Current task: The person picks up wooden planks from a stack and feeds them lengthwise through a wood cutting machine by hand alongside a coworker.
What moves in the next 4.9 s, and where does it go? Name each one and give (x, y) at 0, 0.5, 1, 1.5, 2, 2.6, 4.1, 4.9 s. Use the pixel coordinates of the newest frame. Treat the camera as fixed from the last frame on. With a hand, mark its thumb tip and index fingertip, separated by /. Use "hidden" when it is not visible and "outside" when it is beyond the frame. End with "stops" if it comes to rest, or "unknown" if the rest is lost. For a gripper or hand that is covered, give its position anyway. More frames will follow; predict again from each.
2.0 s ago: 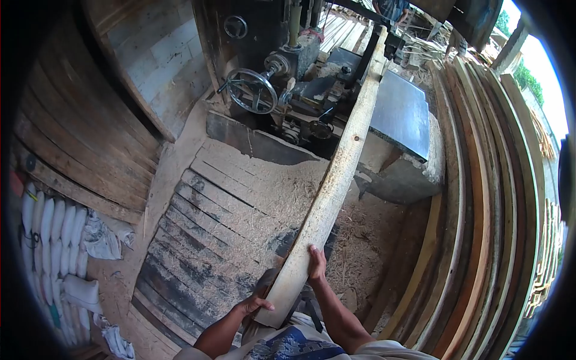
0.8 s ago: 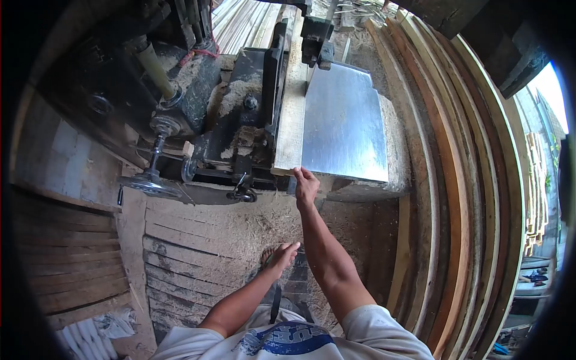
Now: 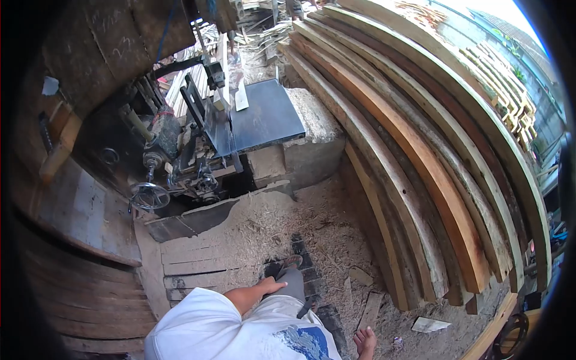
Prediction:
long knotted wooden beam: (445, 121) (445, 121) (445, 121) (445, 121) (520, 222) (455, 245) (271, 199) (317, 329)
left hand: (289, 287)/(276, 285) (371, 311)/(355, 311) (423, 322)/(411, 317) (433, 325)/(421, 325) (485, 329)/(476, 327) (461, 340)/(457, 337) (262, 299)/(270, 297) outside
right hand: (365, 329)/(363, 329) (374, 352)/(368, 354) (412, 355)/(407, 357) (513, 310)/(508, 305) (531, 286)/(528, 280) (460, 354)/(466, 340) (260, 309)/(269, 299) outside

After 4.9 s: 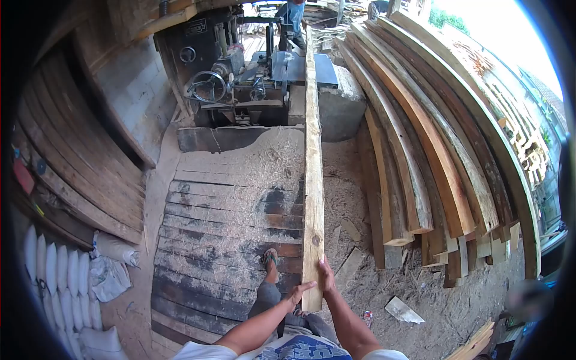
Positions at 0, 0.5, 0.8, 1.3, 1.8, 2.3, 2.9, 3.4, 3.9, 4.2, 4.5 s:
long knotted wooden beam: (314, 166) (295, 273) (276, 337) outside (274, 331) (287, 324) outside outside hidden outside outside
left hand: (313, 284)/(316, 288) outside outside outside outside outside unknown
right hand: (320, 262)/(318, 254) outside/(294, 358) outside outside outside outside outside unknown

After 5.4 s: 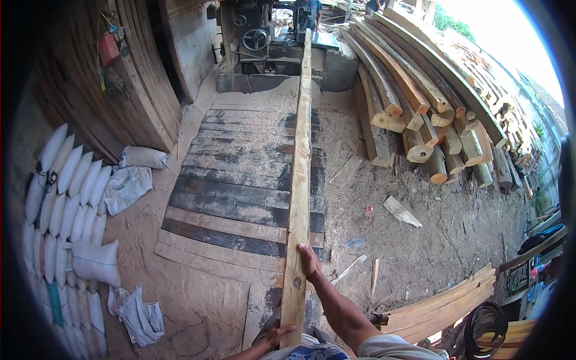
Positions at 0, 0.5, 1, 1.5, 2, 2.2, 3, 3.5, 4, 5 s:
long knotted wooden beam: (301, 171) (301, 132) (301, 85) (304, 66) (305, 51) (305, 48) (307, 35) (306, 31) (307, 31) (304, 24)
left hand: (293, 329)/(293, 322) (293, 275)/(296, 273) (297, 185)/(298, 191) (302, 127)/(304, 134) (304, 87)/(305, 93) (305, 85)/(305, 91) (307, 49)/(308, 54) (307, 40)/(308, 44) (303, 37)/(299, 39) (287, 44)/(286, 45)
right hand: (302, 245)/(299, 241) (301, 193)/(302, 189) (303, 130)/(302, 133) (305, 95)/(306, 99) (306, 72)/(306, 76) (307, 65)/(307, 69) (308, 44)/(307, 48) (308, 39)/(309, 42) (309, 34)/(309, 38) (309, 52)/(309, 56)

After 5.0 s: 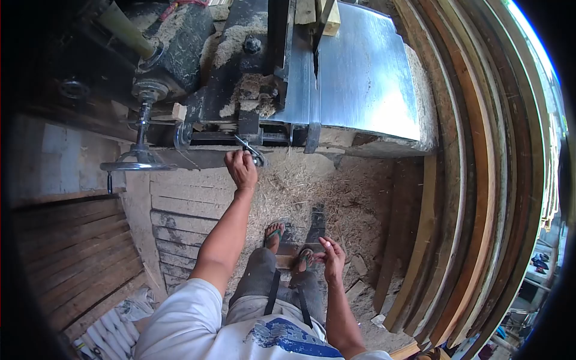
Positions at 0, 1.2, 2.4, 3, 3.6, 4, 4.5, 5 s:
long knotted wooden beam: (317, 13) (359, 201) (363, 232) (348, 322) outside outside outside outside
metal saw fence with locking handle: (251, 108) (256, 103) (259, 115) stops
left hand: (247, 152)/(246, 155) (243, 147)/(254, 144) (271, 156)/(256, 142) outside outside outside outside outside
right hand: (329, 241)/(326, 236) (338, 323)/(361, 308) (332, 355)/(344, 346) outside/(338, 353) outside outside outside outside

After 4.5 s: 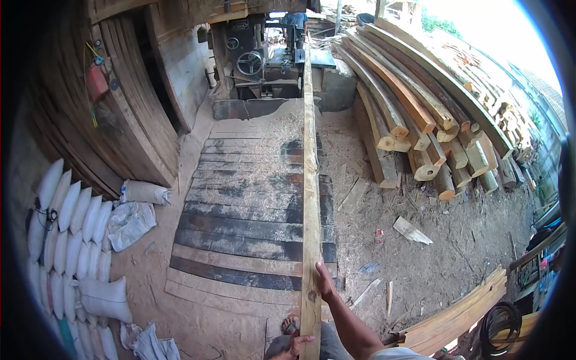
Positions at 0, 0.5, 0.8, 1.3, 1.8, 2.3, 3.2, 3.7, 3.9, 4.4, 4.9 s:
long knotted wooden beam: (311, 180) (307, 328) (304, 350) (297, 307) (297, 238) (293, 178) (294, 83) (296, 69) (296, 64) (298, 54) (297, 45)
left hand: (304, 334)/(307, 328) outside outside outside outside (297, 329)/(302, 319) (297, 173)/(300, 175) (296, 123)/(299, 126) (297, 108)/(299, 111) (297, 91)/(299, 97) (297, 70)/(300, 75)
right hand: (318, 265)/(315, 259) (305, 357)/(299, 351) outside (304, 351)/(300, 344) (302, 305)/(303, 297) (301, 239)/(297, 241) (299, 123)/(297, 129) (298, 97)/(301, 103) (298, 90)/(299, 95) (299, 69)/(301, 74) (301, 69)/(302, 71)

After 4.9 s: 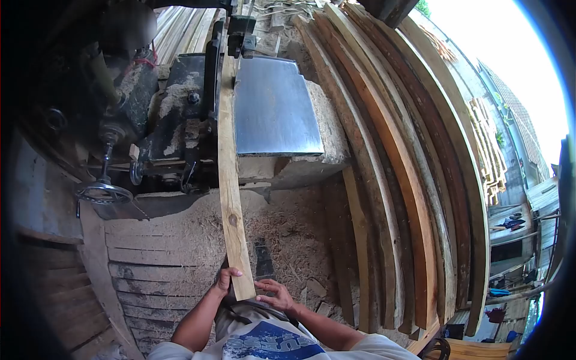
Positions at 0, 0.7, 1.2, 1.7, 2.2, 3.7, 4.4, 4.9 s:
long knotted wooden beam: (228, 162) (224, 94) (229, 66) (229, 66) (229, 66) (301, 305) outside outside
left hand: (238, 274)/(247, 267) (213, 171)/(207, 174) (209, 182)/(199, 180) (189, 178)/(187, 180) (191, 178)/(190, 183) (293, 344)/(310, 336) outside outside
right hand: (257, 296)/(255, 282) (233, 165)/(235, 166) (240, 212)/(245, 209) (291, 273)/(293, 271) (285, 216)/(289, 211) (299, 350)/(312, 326) outside outside

